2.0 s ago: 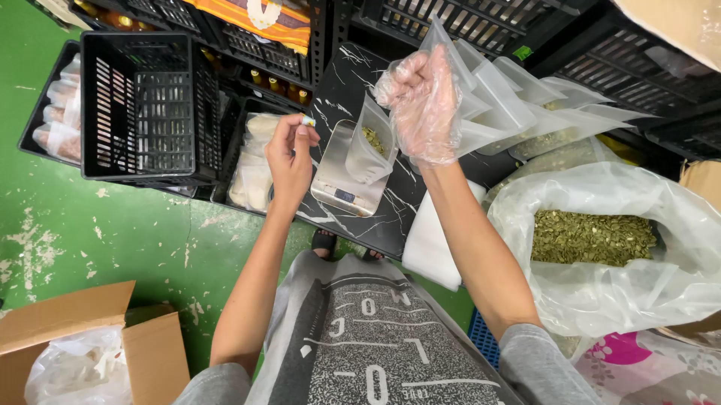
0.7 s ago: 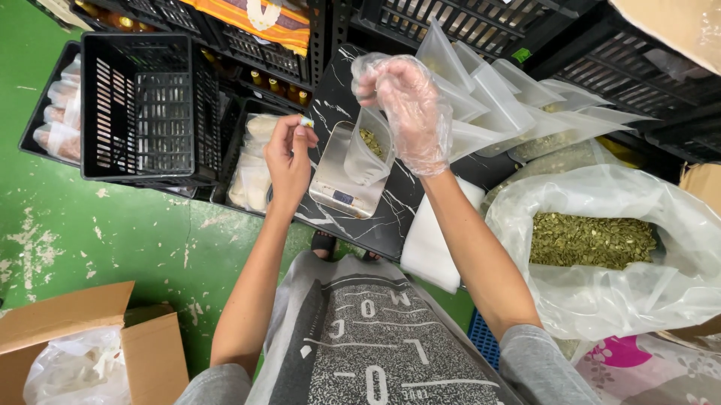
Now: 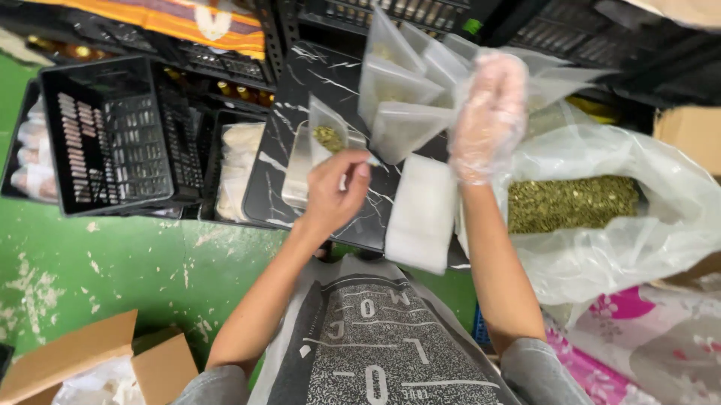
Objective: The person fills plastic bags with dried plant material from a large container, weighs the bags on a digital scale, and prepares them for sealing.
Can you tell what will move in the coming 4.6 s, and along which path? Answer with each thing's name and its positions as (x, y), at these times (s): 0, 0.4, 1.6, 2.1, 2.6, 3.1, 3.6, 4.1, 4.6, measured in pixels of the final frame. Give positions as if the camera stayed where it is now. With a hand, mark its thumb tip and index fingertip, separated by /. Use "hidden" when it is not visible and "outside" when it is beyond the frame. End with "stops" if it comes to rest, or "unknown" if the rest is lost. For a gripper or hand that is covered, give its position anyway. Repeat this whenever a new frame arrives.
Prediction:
left hand: (363, 165)/(369, 162) (475, 210)/(483, 209) (427, 158)/(441, 161) (253, 119)/(276, 112) (246, 123)/(270, 118) (246, 125)/(265, 126) (260, 129)/(279, 118) (299, 148)/(293, 95) (304, 136)/(289, 98)
right hand: (495, 73)/(480, 72) (556, 175)/(570, 169) (529, 140)/(533, 128) (340, 111)/(326, 102) (335, 112)/(324, 103) (328, 103)/(330, 110) (379, 90)/(346, 73) (325, 181)/(353, 118) (360, 151)/(363, 143)

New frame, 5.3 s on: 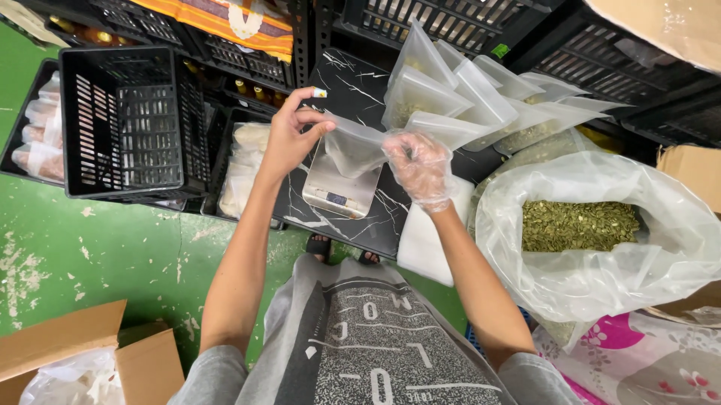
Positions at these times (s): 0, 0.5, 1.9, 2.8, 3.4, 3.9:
translucent zip pouch: (355, 146) (342, 146) (344, 102) (351, 47) stops
left hand: (334, 125)/(317, 93) (333, 126)/(310, 94) (309, 59)/(273, 38) (397, 154)/(397, 141) (410, 259)/(430, 224) (415, 232)/(424, 212)
right hand: (385, 143)/(386, 147) (340, 129)/(347, 135) (395, 101)/(396, 105) (462, 151)/(467, 159) (426, 217)/(430, 226) (423, 228)/(423, 227)

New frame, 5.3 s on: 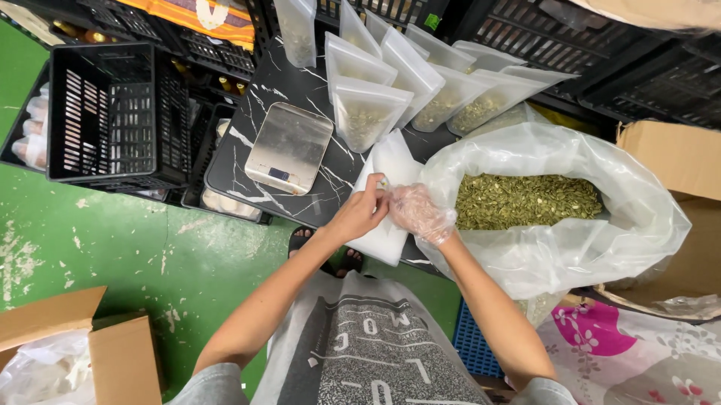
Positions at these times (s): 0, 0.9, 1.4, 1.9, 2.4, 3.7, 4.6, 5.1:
translucent zip pouch: (389, 180) (389, 181) (391, 168) (399, 170) (411, 163) (392, 192) (255, 224) (133, 257)
left hand: (385, 204)/(385, 183) (391, 191)/(392, 153) (397, 199)/(414, 173) (400, 201)/(419, 176) (428, 226)/(447, 199) (341, 161)/(338, 133) (173, 235)/(178, 240) (61, 281)/(69, 287)
right hand: (389, 197)/(391, 205) (402, 185)/(404, 190) (408, 194)/(409, 189) (414, 167)/(403, 156) (425, 151)/(408, 145) (396, 170)/(361, 172) (218, 208)/(214, 209) (169, 266)/(142, 251)

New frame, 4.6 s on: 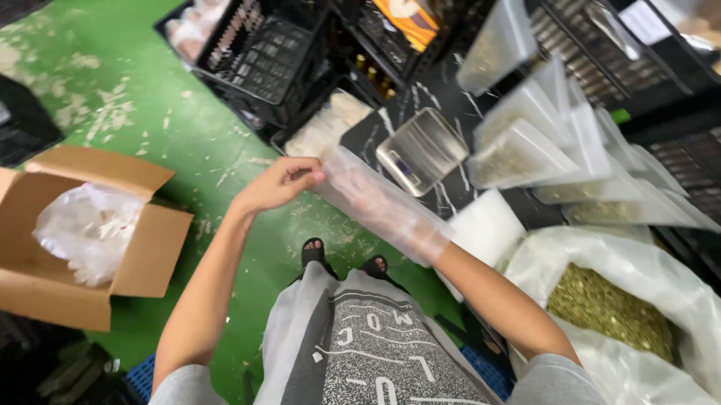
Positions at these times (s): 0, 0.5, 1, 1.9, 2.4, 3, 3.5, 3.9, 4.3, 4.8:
translucent zip pouch: (381, 205) (275, 177) (341, 187) (508, 263) (507, 263) (519, 216) (540, 228) (550, 233) (558, 243) (552, 238)
left hand: (317, 177)/(318, 184) (209, 164)/(211, 172) (377, 237)/(421, 187) (561, 283)/(547, 220) (548, 267)/(550, 220) (525, 271)/(598, 245) (543, 282)/(624, 270) (554, 286)/(624, 269) (557, 287)/(611, 250) (550, 281)/(595, 234)
right hand: (358, 175)/(354, 173) (302, 202)/(293, 178) (379, 223)/(386, 205) (551, 248)/(546, 269) (551, 256)/(526, 265) (598, 303)/(585, 290) (672, 320)/(649, 311) (680, 318)/(658, 316) (615, 295)/(605, 291) (577, 278)/(557, 277)

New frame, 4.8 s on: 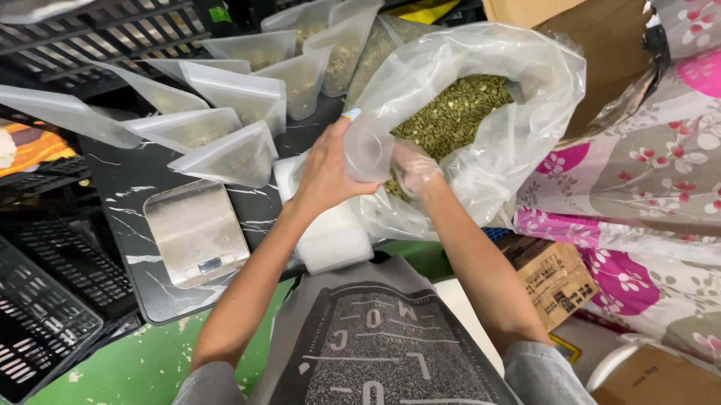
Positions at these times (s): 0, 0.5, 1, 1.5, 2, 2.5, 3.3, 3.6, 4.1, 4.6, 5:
translucent zip pouch: (340, 163) (338, 161) (333, 170) (335, 168) (330, 155) (341, 158) (335, 171) (335, 170) (329, 158) (350, 156) (353, 156)
left hand: (382, 185)/(352, 117) (376, 187)/(358, 111) (389, 189)/(403, 120) (395, 189)/(406, 120) (358, 184)/(311, 117) (366, 188)/(329, 119) (387, 187)/(395, 123) (389, 185)/(393, 125) (355, 185)/(308, 118) (376, 188)/(349, 115) (382, 185)/(363, 111)
right hand: (399, 131)/(392, 141) (427, 126)/(415, 127) (467, 107)/(454, 119) (471, 109)/(456, 134) (377, 149)/(381, 154) (405, 131)/(391, 141) (465, 121)/(454, 138) (457, 121)/(457, 142) (381, 151)/(386, 160) (379, 154)/(377, 160) (433, 116)/(425, 116)

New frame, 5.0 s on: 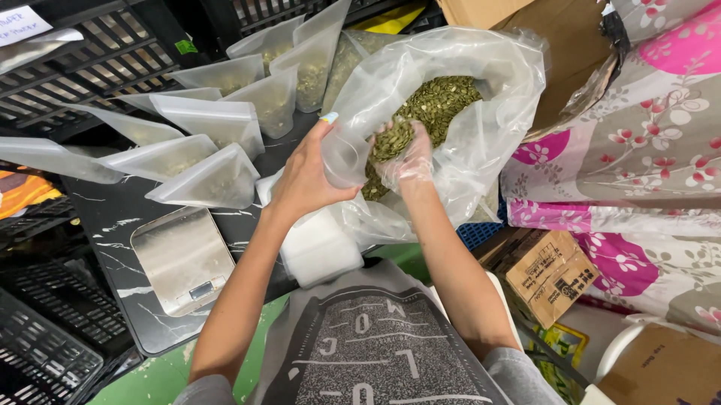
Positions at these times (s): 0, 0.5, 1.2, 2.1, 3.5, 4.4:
translucent zip pouch: (329, 166) (316, 176) (322, 174) (191, 218) (138, 262) (138, 262)
left hand: (359, 192)/(332, 122) (365, 193)/(358, 124) (357, 193)/(342, 125) (229, 230)/(90, 196) (61, 340)/(87, 335) (345, 218)/(340, 229)
right hand: (404, 119)/(397, 121) (431, 102)/(417, 117) (420, 116)/(417, 126) (284, 147)/(290, 162) (171, 213)/(201, 228) (367, 160)/(367, 164)

